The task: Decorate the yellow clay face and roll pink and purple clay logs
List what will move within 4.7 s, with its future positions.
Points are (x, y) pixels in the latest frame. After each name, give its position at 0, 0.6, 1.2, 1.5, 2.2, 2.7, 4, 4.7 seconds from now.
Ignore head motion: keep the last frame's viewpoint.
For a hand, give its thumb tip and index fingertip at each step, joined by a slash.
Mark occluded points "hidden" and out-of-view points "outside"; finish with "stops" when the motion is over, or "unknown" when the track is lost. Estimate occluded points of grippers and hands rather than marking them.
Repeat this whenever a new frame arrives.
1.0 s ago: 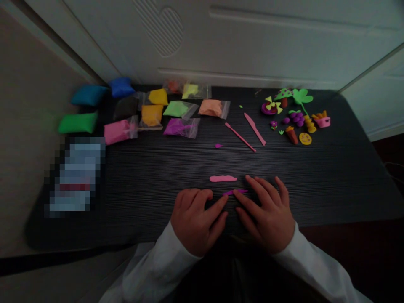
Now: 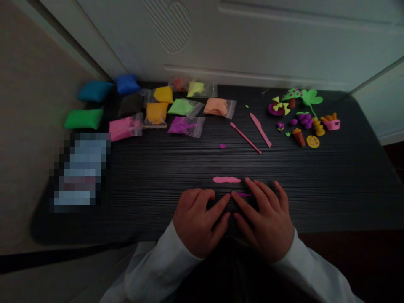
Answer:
left hand: (224, 216)/(228, 196) (225, 214)/(230, 195) (231, 220)/(237, 196) (237, 218)/(239, 196) (236, 220)/(238, 197) (233, 218)/(236, 197) (224, 214)/(227, 196) (223, 211)/(226, 195)
right hand: (237, 215)/(233, 195) (243, 212)/(238, 197) (247, 211)/(243, 198) (247, 213)/(243, 197) (246, 211)/(241, 197) (247, 211)/(241, 198) (251, 200)/(249, 197) (247, 201)/(244, 197)

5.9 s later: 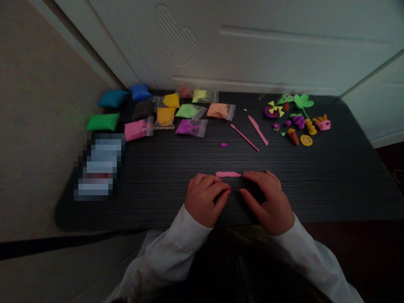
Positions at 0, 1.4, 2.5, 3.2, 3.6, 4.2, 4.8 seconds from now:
purple clay strip: (235, 189) (222, 172) (225, 173) (225, 174) (226, 174) (223, 174) (226, 174)
left hand: (228, 191)/(230, 188) (207, 175)/(212, 172) (214, 185)/(222, 174) (215, 184)/(222, 174) (215, 184)/(222, 174) (211, 183)/(217, 172) (220, 188)/(224, 174)
right hand: (245, 192)/(243, 178) (231, 177)/(230, 178) (235, 177)/(235, 177) (237, 176)/(240, 173) (239, 175)/(242, 172) (238, 183)/(227, 173) (236, 186)/(228, 175)

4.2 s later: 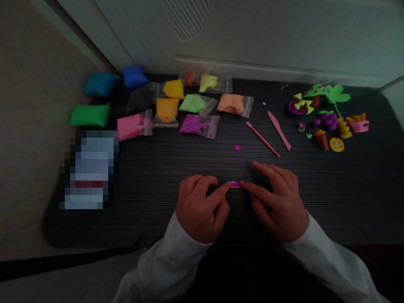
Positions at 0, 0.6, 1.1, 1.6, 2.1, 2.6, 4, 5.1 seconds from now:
left hand: (223, 196)/(231, 183) (234, 202)/(239, 185) (236, 204)/(242, 183) (242, 208)/(246, 184) (244, 209)/(247, 184) (244, 209)/(247, 185) (206, 199)/(211, 184) (207, 199)/(211, 186)
right hand: (255, 197)/(242, 184) (252, 199)/(243, 186) (257, 200)/(249, 186) (262, 199)/(255, 184) (254, 211)/(255, 185) (252, 212)/(256, 185) (242, 214)/(248, 184) (228, 217)/(231, 186)

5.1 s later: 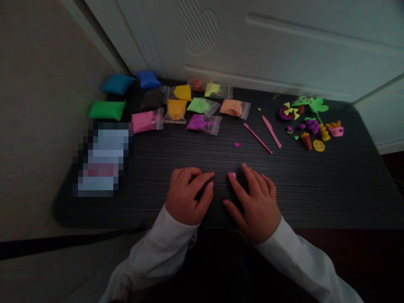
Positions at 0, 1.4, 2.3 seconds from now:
purple clay strip: (232, 175) (221, 177) (244, 199)
pink clay strip: (232, 175) (221, 178) (244, 199)
left hand: (210, 185)/(213, 174) (210, 186)/(213, 174) (221, 199)/(228, 186)
right hand: (228, 202)/(231, 176) (228, 197)/(224, 178) (245, 205)/(238, 199)

